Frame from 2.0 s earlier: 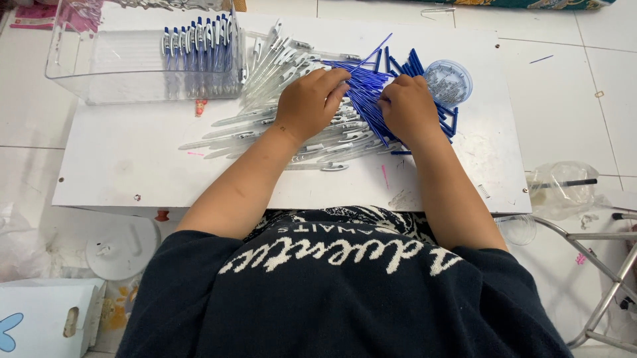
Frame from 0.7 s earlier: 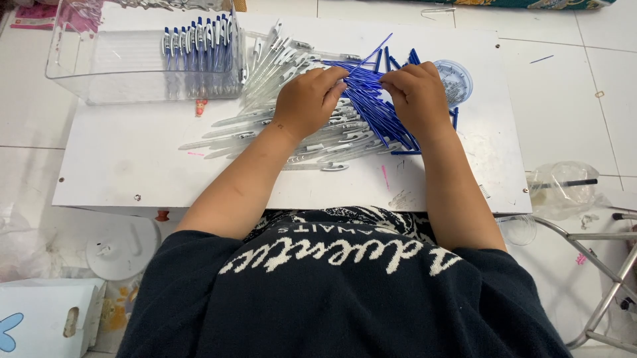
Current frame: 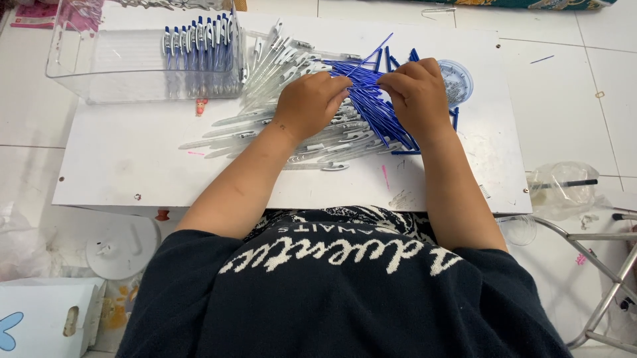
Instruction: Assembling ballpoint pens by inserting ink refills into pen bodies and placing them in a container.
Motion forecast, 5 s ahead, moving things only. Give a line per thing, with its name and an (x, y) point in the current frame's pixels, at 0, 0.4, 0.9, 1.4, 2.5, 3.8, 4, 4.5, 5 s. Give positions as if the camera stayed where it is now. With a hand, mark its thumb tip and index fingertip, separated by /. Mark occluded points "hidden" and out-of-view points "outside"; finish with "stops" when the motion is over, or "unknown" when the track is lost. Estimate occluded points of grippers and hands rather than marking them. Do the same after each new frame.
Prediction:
clear pen body with white clip: (348, 87) (355, 94) (344, 82) (350, 87) (359, 93) (358, 96) (358, 94) (357, 93) (352, 84)
dark blue pen plunger tube: hidden hidden (400, 98) (384, 89) (369, 92) hidden hidden hidden hidden
left hand: (344, 91)/(347, 85) (351, 98)/(353, 93) (343, 89)/(348, 74) (348, 91)/(354, 80) (355, 101)/(360, 84) (355, 103)/(360, 89) (353, 100)/(358, 86) (354, 99)/(360, 84) (348, 89)/(354, 74)
right hand: (384, 81)/(378, 83) (367, 95)/(364, 75) (396, 102)/(395, 98) (391, 90)/(391, 89) (376, 88)/(376, 76) (366, 91)/(367, 95) (368, 87)/(366, 90) (369, 89)/(366, 84) (371, 86)/(370, 73)

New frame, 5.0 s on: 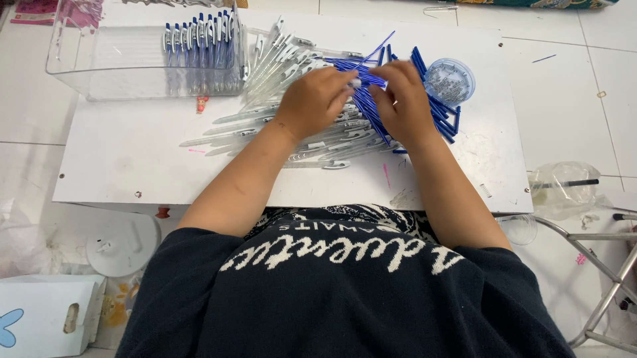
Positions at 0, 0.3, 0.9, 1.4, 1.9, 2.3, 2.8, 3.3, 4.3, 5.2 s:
clear pen body with white clip: (353, 84) (316, 77) (241, 63) (177, 52) stops
left hand: (349, 89)/(355, 73) (253, 9)/outside (166, 34)/(175, 26) (266, 30)/(265, 12) (326, 97)/(330, 91) (327, 95)/(330, 91) (326, 92)/(330, 86) (330, 96)/(328, 90) (334, 100)/(330, 100) (339, 103)/(332, 105)
right hand: (372, 85)/(371, 72) (439, 51)/(455, 32) (423, 69)/(420, 62) (440, 65)/(437, 60) (436, 83)/(436, 79) (437, 84)/(432, 77) (437, 87)/(430, 84) (433, 86)/(431, 83) (399, 83)/(401, 78) (378, 96)/(376, 93)

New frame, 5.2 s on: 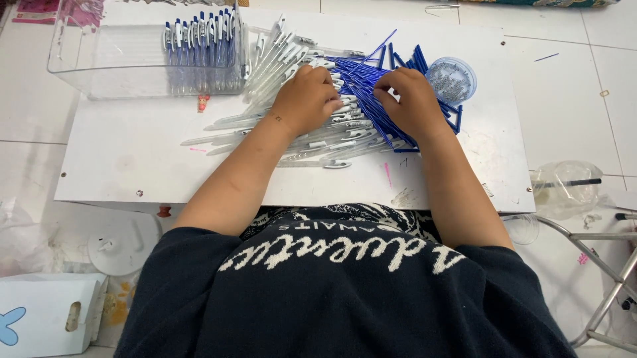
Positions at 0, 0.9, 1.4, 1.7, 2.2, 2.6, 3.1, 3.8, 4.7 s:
clear pen body with white clip: (338, 97) (351, 90) (353, 91) (353, 92) (348, 81) (344, 81) (344, 83) (351, 90) (338, 83)
thin blue ink refill: hidden hidden hidden hidden (374, 99) (376, 86) (362, 84) (358, 87) hidden
left hand: (340, 101)/(333, 103) (345, 87)/(353, 86) (346, 88)/(353, 87) (346, 88)/(355, 87) (344, 84)/(354, 72) (340, 81)/(347, 74) (343, 84)/(341, 86) (350, 94)/(349, 92) (338, 88)/(341, 75)
right hand: (379, 94)/(377, 90) (366, 90)/(363, 87) (367, 90)/(362, 87) (364, 90)/(361, 88) (375, 104)/(375, 100) (383, 89)/(383, 88) (379, 87)/(376, 86) (370, 85)/(374, 60) (410, 91)/(407, 88)

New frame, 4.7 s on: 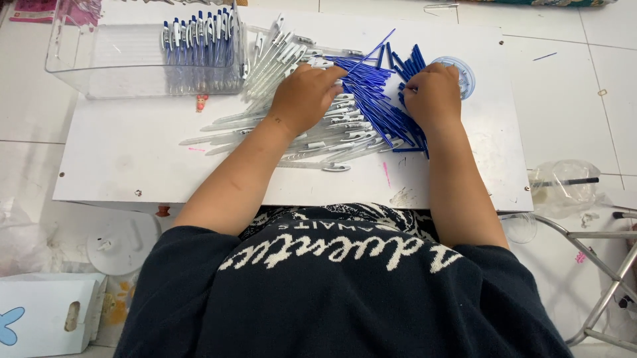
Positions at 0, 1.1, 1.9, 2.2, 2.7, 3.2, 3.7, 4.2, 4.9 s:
clear pen body with white clip: (338, 82) (354, 89) stops
dark blue pen plunger tube: (409, 88) (362, 89) (366, 84) (363, 86) (364, 89) (362, 88) hidden hidden hidden
left hand: (338, 87)/(342, 74) (354, 95)/(358, 82) (353, 94)/(356, 81) (350, 95)/(354, 82) (352, 96)/(355, 86) (351, 94)/(354, 83) (353, 99)/(358, 88) (351, 99)/(358, 88) (353, 99)/(363, 75)
right hand: (411, 90)/(407, 87) (367, 87)/(363, 87) (378, 81)/(372, 79) (376, 83)/(370, 81) (374, 80)/(375, 91) (371, 83)/(370, 84) (366, 88)/(366, 90) (364, 89)/(366, 91) (372, 81)/(370, 89)

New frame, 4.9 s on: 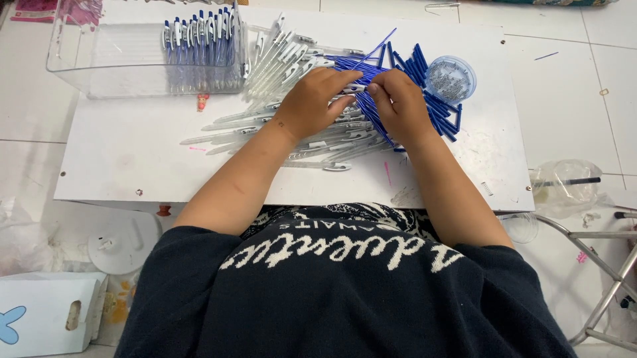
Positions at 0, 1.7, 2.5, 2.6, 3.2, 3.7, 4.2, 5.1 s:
clear pen body with white clip: hidden hidden hidden (322, 75) (336, 83) (345, 69) (344, 73) (351, 82)
left hand: (352, 98)/(362, 75) (222, 8)/(224, 1) (315, 65)/(315, 56) (316, 81)/(316, 71) (326, 86)/(327, 82) (329, 79)/(344, 55) (332, 79)/(344, 61) (344, 90)/(350, 71)
right hand: (371, 80)/(369, 89) (433, 58)/(442, 46) (446, 53)/(443, 52) (447, 55)/(443, 54) (436, 77)/(437, 73) (439, 80)/(441, 78) (452, 76)/(447, 75) (377, 84)/(375, 80)

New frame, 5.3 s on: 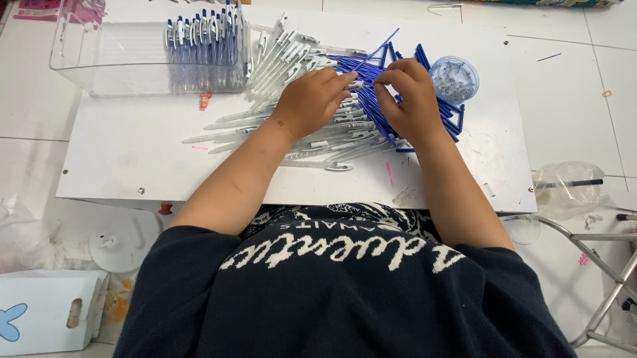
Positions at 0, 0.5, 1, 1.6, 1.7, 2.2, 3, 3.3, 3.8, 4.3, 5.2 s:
clear pen body with white clip: (353, 85) (355, 88) (342, 73) (341, 77) (341, 77) (355, 89) (345, 76) (356, 86) stops
thin blue ink refill: hidden hidden (381, 94) (369, 81) (365, 80) (362, 87) hidden hidden hidden hidden hidden
dark blue pen plunger tube: hidden hidden hidden hidden hidden hidden (395, 85) (370, 84) (367, 86) hidden hidden
left hand: (347, 93)/(353, 74) (348, 93)/(353, 77) (334, 79)/(342, 65) (334, 80)/(342, 68) (333, 82)/(343, 69) (343, 93)/(357, 78) (337, 82)/(346, 70) (346, 92)/(358, 79) (347, 91)/(358, 78) (351, 95)/(362, 84) (348, 95)/(361, 84)
right hand: (377, 87)/(376, 83) (368, 92)/(370, 89) (380, 98)/(380, 95) (385, 85)/(382, 82) (383, 84)/(380, 82) (366, 94)/(366, 86) (397, 88)/(395, 84) (372, 88)/(369, 83) (371, 89)/(372, 87) (374, 84)/(373, 77) (369, 92)/(372, 98)

